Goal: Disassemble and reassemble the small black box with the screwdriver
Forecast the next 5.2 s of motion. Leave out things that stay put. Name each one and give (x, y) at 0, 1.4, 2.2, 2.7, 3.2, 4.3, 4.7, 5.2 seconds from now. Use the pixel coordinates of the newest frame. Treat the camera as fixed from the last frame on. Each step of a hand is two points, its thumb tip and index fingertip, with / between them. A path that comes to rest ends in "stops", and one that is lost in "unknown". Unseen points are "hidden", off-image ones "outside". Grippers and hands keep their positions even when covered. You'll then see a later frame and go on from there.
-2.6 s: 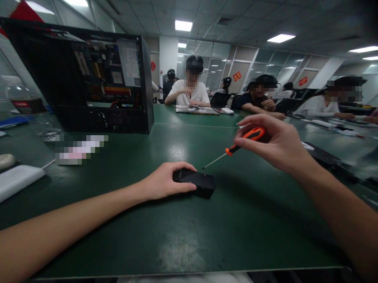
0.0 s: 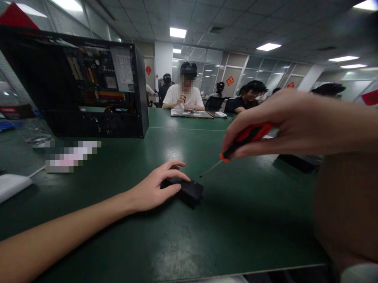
orange and black screwdriver: (232, 150) (199, 152) (185, 152) (185, 153) (233, 171) (220, 174) (215, 181) (212, 178)
small black box with green circuit board: (185, 191) (181, 183) stops
black box lid with silver underside: (186, 186) (182, 179) (183, 180) (183, 180) stops
left hand: (181, 187)/(189, 183) (191, 197)/(181, 159) (191, 198)/(182, 159) (190, 198)/(184, 162) (184, 195)/(187, 179) (186, 192)/(185, 180) (187, 191)/(186, 178) (186, 189)/(185, 177)
right hand: (227, 157)/(221, 154) (198, 155)/(189, 152) (183, 149)/(176, 146) (182, 155)/(175, 149) (244, 176)/(239, 181) (215, 183)/(224, 185) (211, 188)/(214, 186) (204, 186)/(206, 183)

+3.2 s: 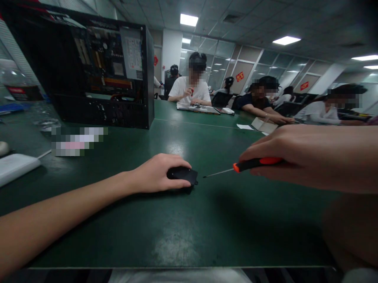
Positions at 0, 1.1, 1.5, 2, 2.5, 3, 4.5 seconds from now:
orange and black screwdriver: (243, 166) (227, 168) (221, 176) (218, 172) (217, 174) (211, 172) hidden
left hand: (189, 187)/(192, 172) (191, 184)/(190, 172) (191, 183)/(191, 170) (190, 181)/(190, 169) (187, 178)/(188, 169) (189, 181)/(187, 168) (184, 176)/(184, 166)
right hand: (254, 172)/(249, 176) (222, 177)/(231, 180) (217, 182)/(219, 181) (209, 179)/(211, 177) (211, 179)/(211, 176) (204, 178)/(207, 176) (254, 142)/(248, 146)

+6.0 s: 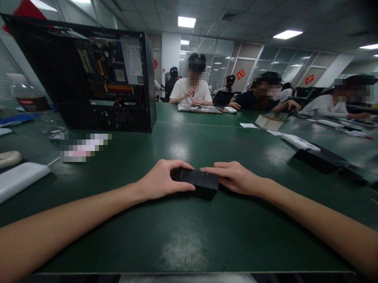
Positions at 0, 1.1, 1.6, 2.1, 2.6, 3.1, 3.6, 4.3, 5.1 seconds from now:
small black box with green circuit board: (198, 185) (197, 185) (323, 149) (360, 188) (369, 193) stops
black box lid with silver underside: (198, 178) (175, 170) (187, 175) (194, 176) (198, 181) outside outside outside (371, 184)
left hand: (197, 191)/(194, 174) (179, 167)/(174, 168) (189, 168)/(187, 167) (199, 179)/(197, 173) (200, 181)/(197, 179) (203, 187)/(201, 185) (201, 184)/(200, 188) (202, 185)/(201, 190) (200, 187)/(202, 192)
right hand: (214, 177)/(199, 172) (201, 201)/(193, 172) (320, 159)/(317, 138) (356, 185)/(365, 179) (199, 174)/(202, 180) outside/(377, 159) (372, 182)/(368, 183) (377, 187)/(365, 183) (368, 183)/(357, 183)

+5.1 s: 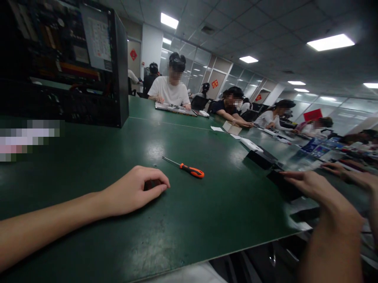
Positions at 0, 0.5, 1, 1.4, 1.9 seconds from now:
small black box: (260, 160) (260, 160) (247, 153) (161, 179) (169, 180)
left hand: (167, 187)/(169, 192) (167, 189)/(169, 192) (166, 185)/(169, 187) (167, 186)/(170, 168) (167, 183)/(169, 172)
right hand: (286, 176)/(281, 176) (260, 152)/(266, 156) (243, 150)/(245, 147) (171, 193)/(168, 184) (187, 171)/(184, 167)

